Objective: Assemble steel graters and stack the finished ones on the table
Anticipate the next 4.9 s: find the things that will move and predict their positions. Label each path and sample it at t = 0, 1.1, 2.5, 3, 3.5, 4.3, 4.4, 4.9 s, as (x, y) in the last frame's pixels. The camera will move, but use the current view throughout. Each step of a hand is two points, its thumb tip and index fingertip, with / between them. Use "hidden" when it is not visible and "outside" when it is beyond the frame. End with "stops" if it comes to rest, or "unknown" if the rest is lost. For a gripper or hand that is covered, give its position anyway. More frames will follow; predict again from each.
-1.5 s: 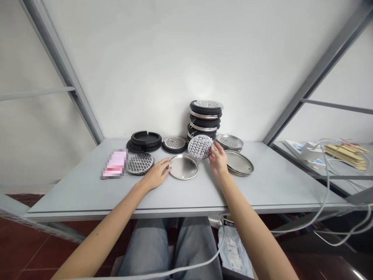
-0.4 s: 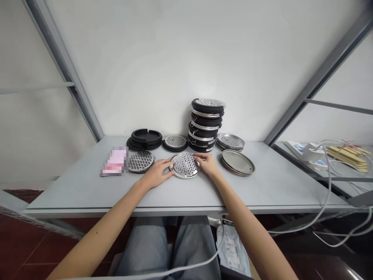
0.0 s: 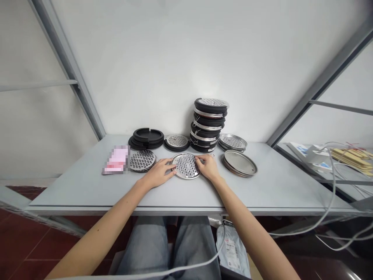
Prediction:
flat perforated steel disc: (186, 166) (186, 165) (186, 170) stops
left hand: (176, 172)/(178, 165) (177, 172)/(178, 166) (186, 185)/(187, 158) (185, 188)/(185, 155) stops
right hand: (196, 159)/(192, 158) (192, 162)/(191, 159) (191, 162)/(189, 162) (187, 165)/(185, 158) (187, 164)/(184, 160) stops

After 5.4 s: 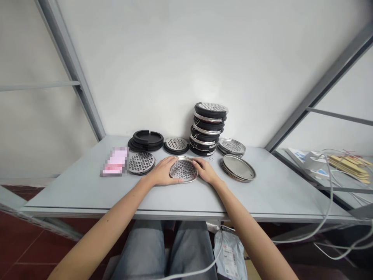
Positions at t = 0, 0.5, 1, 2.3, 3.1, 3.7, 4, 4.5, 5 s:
right hand: (193, 162)/(189, 160) (194, 163)/(191, 164) (194, 163)/(191, 164) (196, 161)/(193, 162) (196, 162)/(193, 163) (196, 162)/(193, 164) (195, 163)/(192, 164) (229, 150)/(226, 147) (230, 150)/(230, 148)

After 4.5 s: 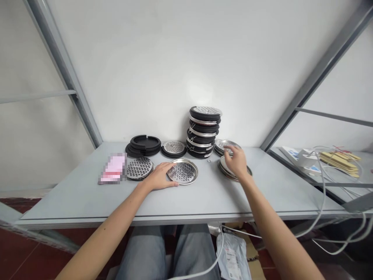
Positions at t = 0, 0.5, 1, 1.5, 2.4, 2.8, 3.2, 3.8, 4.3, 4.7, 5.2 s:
shallow round steel tray: (183, 172) (183, 172) (183, 171) (183, 171) (184, 171) (182, 172) (185, 178) (185, 181) (184, 183) stops
rimmed perforated steel grater lid: (226, 145) (225, 145) (224, 145) (229, 142) (236, 145) (197, 157) (182, 157) (185, 166) (182, 169) stops
left hand: (178, 186)/(177, 165) (178, 185)/(177, 166) (178, 184)/(177, 166) (178, 183)/(177, 163) (177, 183)/(177, 164) (178, 180)/(176, 159) (178, 177)/(167, 148) (180, 182)/(175, 156) (179, 184)/(175, 160) (179, 184)/(175, 160) (177, 185)/(172, 159)
right hand: (225, 152)/(222, 149) (226, 151)/(226, 149) (227, 150)/(225, 150) (239, 141)/(236, 141) (248, 140)/(245, 141) (212, 148)/(211, 149) (196, 152)/(194, 151) (198, 156)/(194, 155) (191, 161)/(189, 166) stops

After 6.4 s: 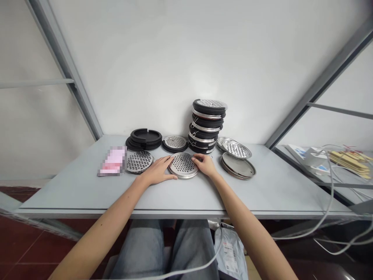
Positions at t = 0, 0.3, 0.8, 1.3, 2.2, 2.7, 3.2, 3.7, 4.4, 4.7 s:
shallow round steel tray: (184, 177) (185, 177) (185, 178) (185, 170) (184, 156) (182, 150) (182, 161) (185, 160) hidden hidden
rimmed perforated steel grater lid: (184, 164) (184, 164) (185, 162) (185, 161) (183, 152) (183, 155) (182, 158) (185, 157) (182, 164) (183, 164)
left hand: (177, 178)/(175, 156) (177, 178)/(176, 156) (178, 178)/(177, 155) (179, 176)/(177, 152) (174, 159)/(175, 152) (169, 154)/(169, 148) (175, 162)/(178, 152) (175, 163)/(175, 153) (180, 178)/(179, 159) (180, 178)/(181, 161)
right hand: (192, 158)/(192, 156) (192, 157)/(193, 154) (194, 156)/(195, 152) (196, 155)/(196, 151) (199, 150)/(196, 147) (194, 156)/(193, 150) (189, 161)/(187, 156) (195, 161)/(193, 156) (190, 177)/(184, 167) (188, 167)/(185, 164)

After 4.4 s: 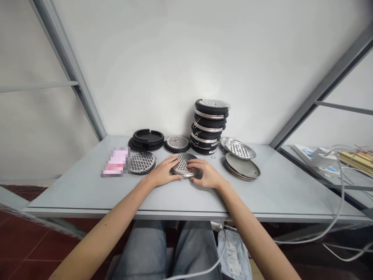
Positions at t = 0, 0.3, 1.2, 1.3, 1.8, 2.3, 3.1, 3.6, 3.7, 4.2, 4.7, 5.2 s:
rimmed perforated steel grater lid: (184, 164) (185, 165) (193, 166) (194, 165) (195, 166) (197, 164) (200, 162) (203, 155) (203, 155) (197, 163) (196, 163) (191, 163)
round black plastic holder: (149, 137) (149, 137) (149, 137) (149, 137) (150, 136) (143, 135) (172, 154) (172, 166) (173, 169) (181, 167) (182, 167) (184, 168)
left hand: (182, 179)/(182, 159) (183, 179)/(183, 162) (176, 163)/(180, 156) (171, 157)/(174, 149) (138, 143)/(141, 134) (138, 138)/(142, 135) (164, 164)/(171, 161) (161, 179)/(169, 176) (164, 181)/(172, 178) (173, 178)/(181, 172) (181, 181)/(183, 159) (184, 181)/(182, 161)
right hand: (192, 178)/(186, 168) (191, 168)/(188, 164) (193, 169)/(192, 160) stops

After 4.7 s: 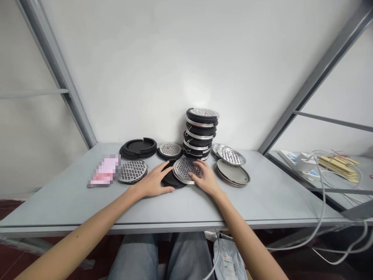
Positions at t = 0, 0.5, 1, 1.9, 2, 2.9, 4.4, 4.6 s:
rimmed perforated steel grater lid: (188, 170) (183, 171) stops
left hand: (173, 190)/(175, 167) (175, 190)/(174, 169) (174, 190)/(172, 169) (171, 187)/(167, 161) (171, 187)/(166, 160) (171, 188)/(169, 164) (170, 190)/(169, 164) (170, 188)/(166, 161)
right hand: (190, 172)/(192, 163) (188, 176)/(188, 165) (187, 175)/(189, 163) (187, 186)/(188, 164) (186, 186)/(188, 164) (184, 186)/(186, 164) (188, 183)/(190, 163) (187, 184)/(190, 163)

